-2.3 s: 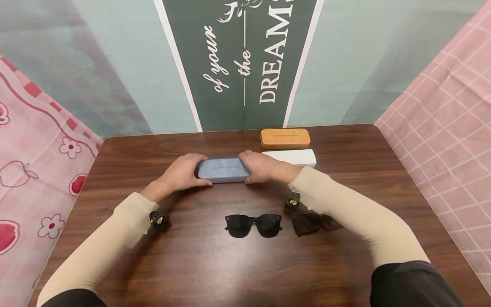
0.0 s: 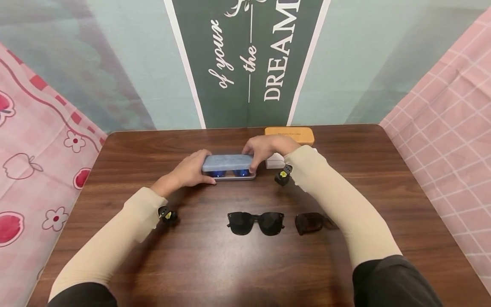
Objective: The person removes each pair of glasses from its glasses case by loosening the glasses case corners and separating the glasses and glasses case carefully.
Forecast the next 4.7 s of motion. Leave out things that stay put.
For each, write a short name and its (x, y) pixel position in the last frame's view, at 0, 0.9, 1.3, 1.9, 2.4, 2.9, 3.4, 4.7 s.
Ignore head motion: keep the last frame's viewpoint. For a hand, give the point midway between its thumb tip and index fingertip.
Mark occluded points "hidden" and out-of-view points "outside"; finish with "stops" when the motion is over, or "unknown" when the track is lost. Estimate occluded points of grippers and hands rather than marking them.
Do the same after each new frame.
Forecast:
right hand: (252, 165) (251, 160) (251, 159) (250, 157) (250, 157) (251, 157) (254, 158) (244, 171)

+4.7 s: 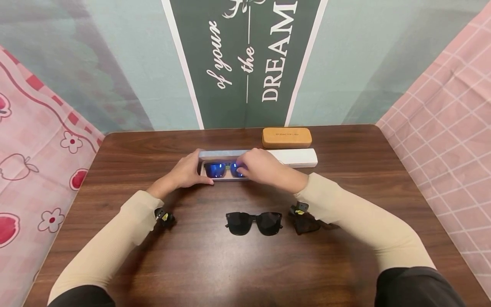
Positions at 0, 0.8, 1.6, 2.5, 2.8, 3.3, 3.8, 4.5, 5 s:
blue-lens sunglasses with neon green trim: (228, 170) (226, 170) (226, 171) (226, 171) (226, 170) (227, 171) (227, 171) (214, 190) (204, 209)
right hand: (241, 171) (232, 171) (233, 169) (230, 168) (230, 169) (232, 166) (236, 168) (224, 188) (214, 205)

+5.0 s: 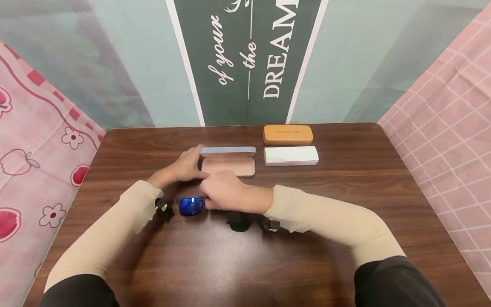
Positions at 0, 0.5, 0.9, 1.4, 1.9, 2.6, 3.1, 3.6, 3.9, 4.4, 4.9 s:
blue-lens sunglasses with neon green trim: (205, 205) (198, 214) (196, 221) (193, 226) stops
right hand: (215, 201) (206, 212) (203, 219) (200, 224) (198, 224) (199, 218) (208, 201) (215, 180) (215, 170) (216, 156) (221, 144)

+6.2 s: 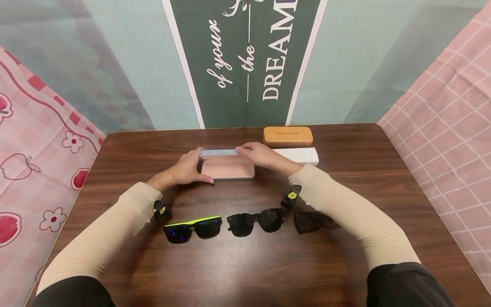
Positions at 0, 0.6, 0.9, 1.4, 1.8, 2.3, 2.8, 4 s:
blue-gray glasses case: (228, 165) (228, 165) (228, 166) (228, 166) (227, 167) (227, 168) (227, 168) (228, 150)
left hand: (215, 166) (215, 166) (214, 167) (214, 167) (214, 169) (214, 171) (215, 171) (216, 150)
right hand: (242, 148) (241, 154) (241, 155) (242, 159) (243, 166) (244, 170) (244, 170) (247, 148)

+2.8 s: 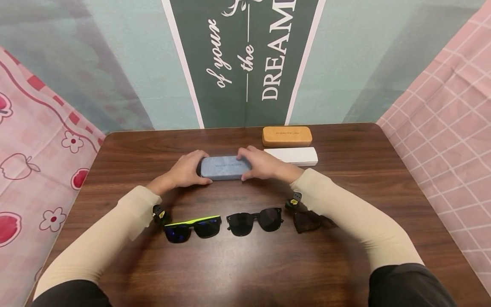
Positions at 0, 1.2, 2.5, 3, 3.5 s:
blue-gray glasses case: (226, 167) (227, 149) (228, 139) (228, 140) hidden
left hand: (214, 171) (215, 150) (220, 139) (220, 139) unknown
right hand: (243, 170) (246, 148) (250, 138) (250, 138) unknown

